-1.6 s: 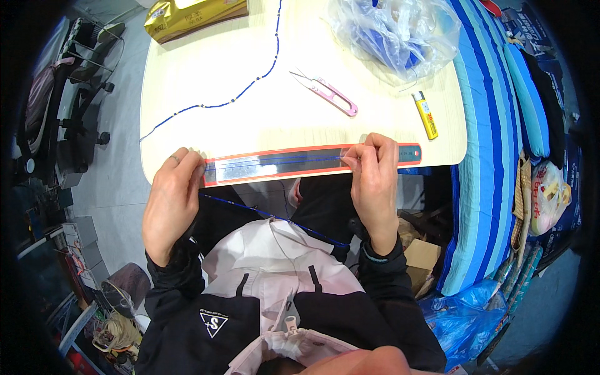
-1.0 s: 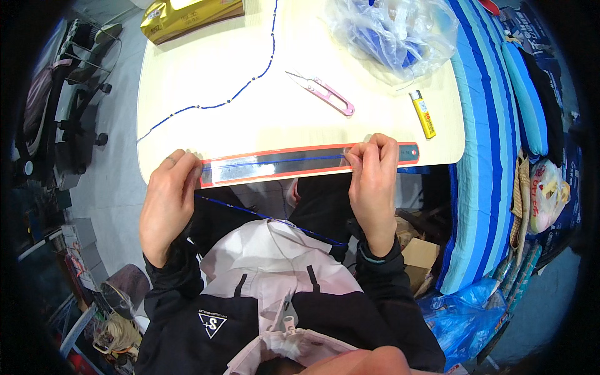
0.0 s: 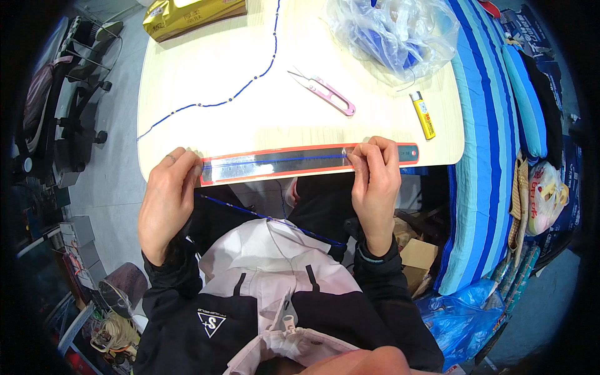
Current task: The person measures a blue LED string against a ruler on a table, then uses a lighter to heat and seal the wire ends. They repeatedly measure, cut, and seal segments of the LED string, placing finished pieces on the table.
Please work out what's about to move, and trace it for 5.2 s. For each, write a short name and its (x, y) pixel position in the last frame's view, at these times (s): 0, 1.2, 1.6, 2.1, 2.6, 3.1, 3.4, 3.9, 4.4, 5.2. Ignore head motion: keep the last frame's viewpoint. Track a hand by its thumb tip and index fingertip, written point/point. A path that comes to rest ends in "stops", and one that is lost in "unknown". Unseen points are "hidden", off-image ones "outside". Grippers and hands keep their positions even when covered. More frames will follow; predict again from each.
long blue beaded string: (272, 161) (219, 164) (222, 185) (253, 232) (255, 250) (265, 234) (281, 239) (261, 216) (278, 233) (273, 247)
left hand: (194, 170)/(194, 168) (198, 170)/(200, 165) (211, 196)/(214, 192) (241, 238)/(245, 232) (244, 255)/(244, 251) (250, 236)/(253, 236) (268, 222)/(275, 221) (252, 214)/(259, 216) (264, 241)/(274, 239) (259, 252)/(268, 255)
right hand: (353, 156)/(359, 151) (244, 177)/(237, 158) (232, 192)/(229, 189) (264, 229)/(261, 233) (263, 243)/(262, 247) (277, 235)/(277, 237) (281, 253)/(274, 253) (284, 225)/(279, 224) (286, 224)/(284, 211) (288, 253)/(284, 249)

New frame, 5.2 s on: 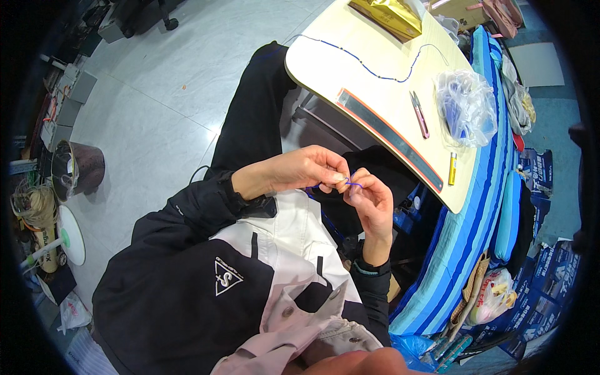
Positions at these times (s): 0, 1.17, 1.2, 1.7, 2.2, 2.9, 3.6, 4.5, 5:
long blue beaded string: (350, 183) (353, 190) (353, 191) (361, 169) (367, 164) (364, 165) (364, 162) (384, 167) (382, 171)
left hand: (342, 179)/(343, 187) (346, 178)/(343, 185) (346, 179)/(344, 186) (351, 177)/(351, 184) (356, 175)/(361, 181) (356, 166)/(360, 175) (347, 165)/(352, 168) (340, 165)/(339, 167) (344, 166)/(350, 170)
right hand: (352, 197)/(352, 191) (426, 184)/(378, 174) (429, 183)/(381, 175) (429, 164)/(376, 153) (427, 149)/(375, 145) (443, 149)/(399, 126) (438, 169)/(396, 154) (469, 205)/(455, 180) (466, 207)/(456, 184)

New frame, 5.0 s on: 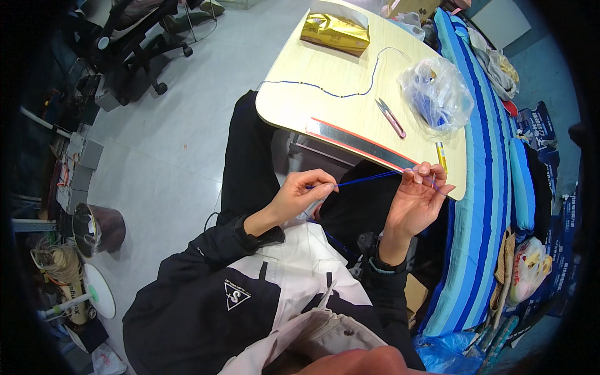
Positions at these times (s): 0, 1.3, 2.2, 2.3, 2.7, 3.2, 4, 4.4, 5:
long blue beaded string: (361, 180) (319, 184) (328, 179) (327, 179) (323, 183) (329, 174) (344, 166) (367, 180) (373, 184)
left hand: (327, 185)/(334, 187) (315, 179)/(318, 177) (313, 180)/(314, 175) (312, 180)/(312, 177) (313, 183)/(313, 175) (279, 154)/(277, 160) (230, 129)/(232, 134) (250, 136)/(251, 143) unknown
right hand: (454, 188)/(435, 170) (322, 191)/(325, 186) (344, 183)/(338, 184) (343, 183)/(337, 185) (341, 186)/(333, 193) (401, 190)/(392, 204) (448, 206)/(438, 212) (470, 221)/(454, 222) (467, 213)/(457, 212)

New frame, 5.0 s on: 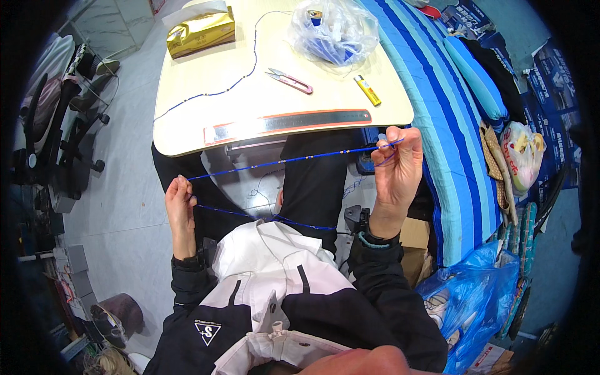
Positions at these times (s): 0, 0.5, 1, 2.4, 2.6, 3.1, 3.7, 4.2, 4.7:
long blue beaded string: (291, 160) (286, 156) (227, 193) (250, 197) (264, 182) (296, 90) (296, 117) (345, 188) (334, 180)
right hand: (414, 138)/(402, 143) (412, 133)/(398, 137) (271, 181)/(268, 176) (278, 191)/(281, 200) (387, 177)/(392, 192) (536, 140)/(528, 140) unknown

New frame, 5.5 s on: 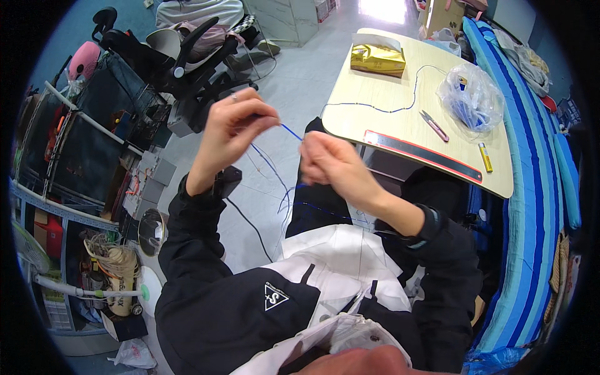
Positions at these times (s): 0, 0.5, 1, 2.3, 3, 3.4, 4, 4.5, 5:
long blue beaded string: (292, 132) (400, 91) (401, 115) (342, 160) (402, 173) (391, 210) (405, 249) (422, 236) (374, 198)
left hand: (268, 120)/(270, 118) (169, 86)/(171, 82) unknown
right hand: (306, 142)/(308, 164) (566, 173)/(558, 178) (579, 229)/(574, 225) (386, 181)/(390, 198) (540, 239)/(537, 248) (548, 266)/(544, 271) unknown

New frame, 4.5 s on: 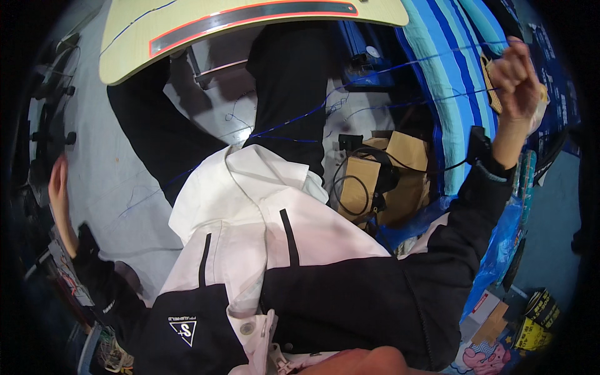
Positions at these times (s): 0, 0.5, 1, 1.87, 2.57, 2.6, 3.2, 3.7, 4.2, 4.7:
long blue beaded string: (305, 114) (170, 140) (294, 73) (186, 72) (156, 139) (153, 140) (143, 145) (81, 176) (85, 200) (235, 155)
left hand: (65, 175)/(63, 167) (55, 88)/(63, 62) unknown
right hand: (531, 59)/(517, 45) (452, 55)/(434, 65) (558, 92)/(549, 71) (426, 22)/(429, 21) (272, 31)/(279, 18) (273, 24)/(276, 11) (313, 7)/(315, 9) (482, 81)/(444, 72) (543, 90)/(508, 64) (315, 72)/(301, 45)

